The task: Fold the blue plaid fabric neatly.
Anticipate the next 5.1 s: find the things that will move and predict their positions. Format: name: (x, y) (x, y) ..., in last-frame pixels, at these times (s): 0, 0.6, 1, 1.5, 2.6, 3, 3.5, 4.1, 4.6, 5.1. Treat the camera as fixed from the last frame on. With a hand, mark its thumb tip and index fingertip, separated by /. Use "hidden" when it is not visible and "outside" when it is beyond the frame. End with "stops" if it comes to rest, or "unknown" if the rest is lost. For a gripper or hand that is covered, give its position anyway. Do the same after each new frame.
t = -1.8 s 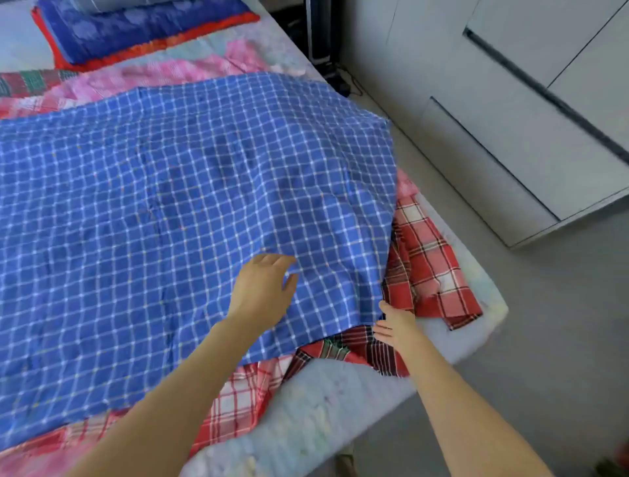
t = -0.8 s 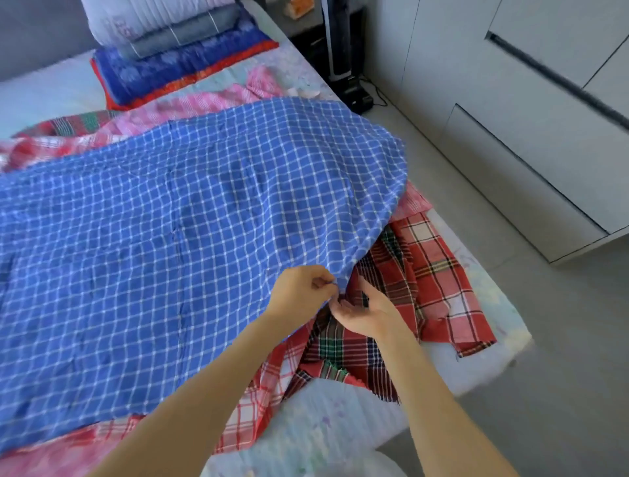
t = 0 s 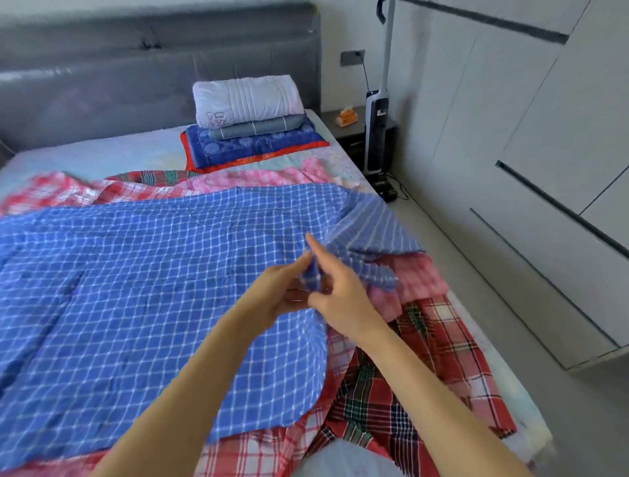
blue plaid fabric: (177, 305) outside outside outside outside outside outside outside outside outside
left hand: (309, 256)/(321, 274) (81, 356)/(68, 372) (18, 367)/(5, 384) outside outside outside outside outside outside unknown
right hand: (311, 288)/(307, 228) (191, 383)/(181, 396) (194, 395)/(195, 385) outside outside outside outside outside outside outside

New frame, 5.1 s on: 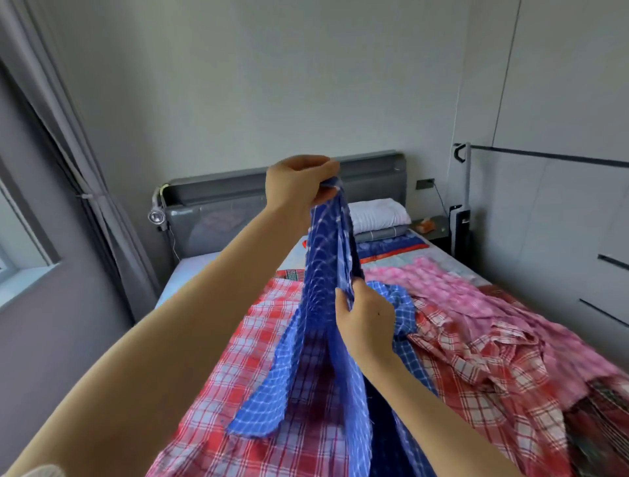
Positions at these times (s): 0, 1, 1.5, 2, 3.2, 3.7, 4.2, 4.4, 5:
blue plaid fabric: (329, 325) (430, 411) (444, 424) (443, 322) (388, 336) (397, 347) (371, 371) (355, 367) (312, 150)
left hand: (339, 166)/(333, 166) (334, 304)/(296, 301) (424, 284)/(417, 288) (490, 85)/(489, 101) (277, 203)/(259, 207) (283, 250)/(268, 248) (246, 303)/(235, 307) (264, 345)/(253, 333) (156, 62)/(153, 56)
right hand: (335, 293)/(345, 304) (403, 313)/(406, 320) (431, 322)/(448, 330) (445, 280)/(451, 280) (537, 169)/(526, 162) (520, 220)/(499, 218) (452, 301)/(446, 295) (434, 300)/(435, 298) (426, 40)/(421, 37)

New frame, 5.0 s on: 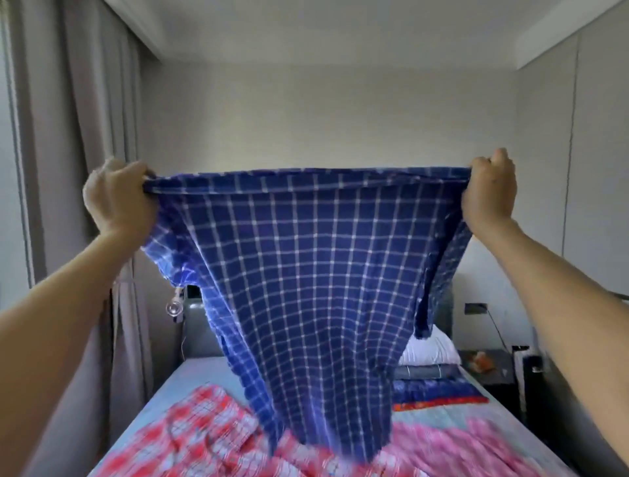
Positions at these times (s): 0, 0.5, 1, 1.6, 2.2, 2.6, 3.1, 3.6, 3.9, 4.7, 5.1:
blue plaid fabric: (319, 295) outside outside hidden hidden hidden outside outside outside outside outside
left hand: (143, 182)/(145, 176) outside unknown
right hand: (482, 176)/(474, 172) outside unknown

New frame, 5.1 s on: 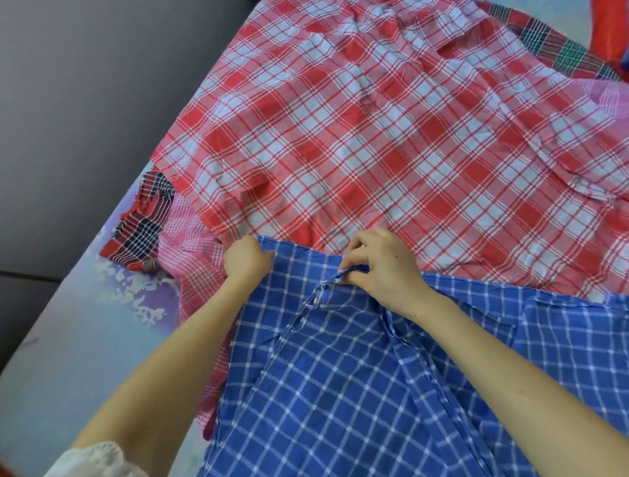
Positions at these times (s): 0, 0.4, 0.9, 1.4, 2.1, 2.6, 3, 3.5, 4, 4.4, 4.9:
blue plaid fabric: (432, 388) (467, 425) outside hidden hidden hidden hidden hidden hidden hidden hidden
left hand: (268, 249)/(255, 260) (311, 253)/(308, 254) (484, 374)/(522, 395) unknown
right hand: (339, 271)/(340, 269) (358, 293)/(346, 291) (509, 406)/(498, 301) unknown

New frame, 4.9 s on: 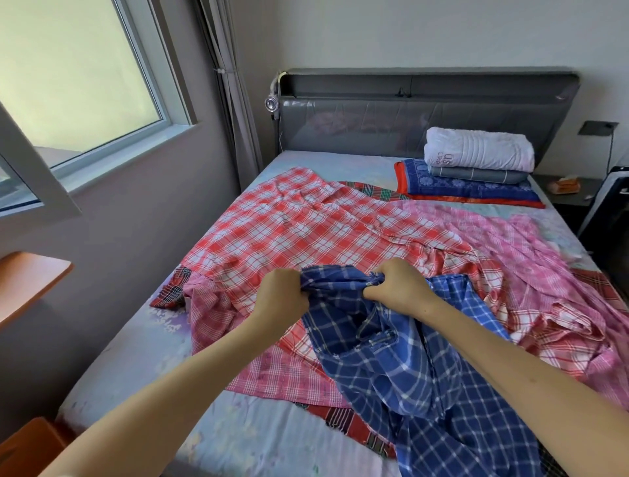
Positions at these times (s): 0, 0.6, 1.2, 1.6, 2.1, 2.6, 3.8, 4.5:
blue plaid fabric: (423, 374) (435, 340) (434, 230) (471, 81) (443, 68) (445, 4) (374, 330) outside
left hand: (294, 288)/(294, 299) (299, 210)/(301, 221) (294, 115)/(295, 114) outside outside outside (227, 315)/(241, 326) (170, 463)/outside
right hand: (367, 290)/(390, 286) (405, 251)/(416, 249) (618, 121)/(589, 96) outside outside outside (516, 363)/(530, 395) outside

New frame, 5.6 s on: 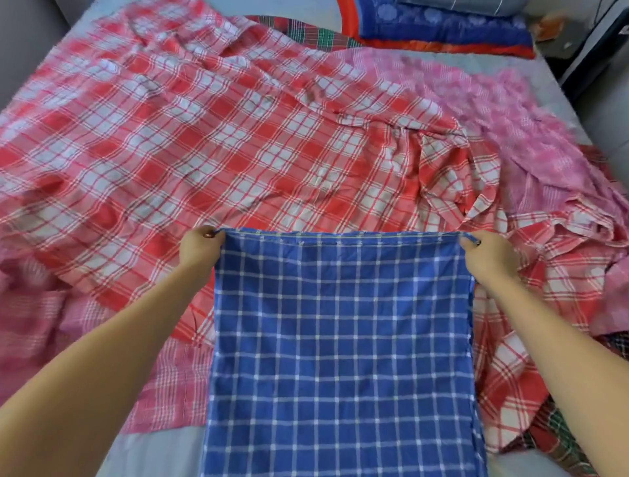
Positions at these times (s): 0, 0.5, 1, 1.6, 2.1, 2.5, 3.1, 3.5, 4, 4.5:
blue plaid fabric: (344, 359) (336, 352) (338, 354) (339, 352) (339, 355) (339, 352) (345, 313) (343, 287) (343, 276) (341, 277)
left hand: (223, 233)/(223, 235) (236, 232)/(219, 233) outside outside outside outside (208, 317)/(224, 324) (236, 233)/(243, 237) (279, 241)/(264, 223) (374, 304)/(367, 286)
right hand: (465, 237)/(464, 246) (422, 249)/(435, 235) outside outside/(469, 473) outside outside/(460, 456) (464, 295)/(462, 303) (443, 237)/(444, 243) (443, 265)/(462, 256) (427, 305)/(432, 310)

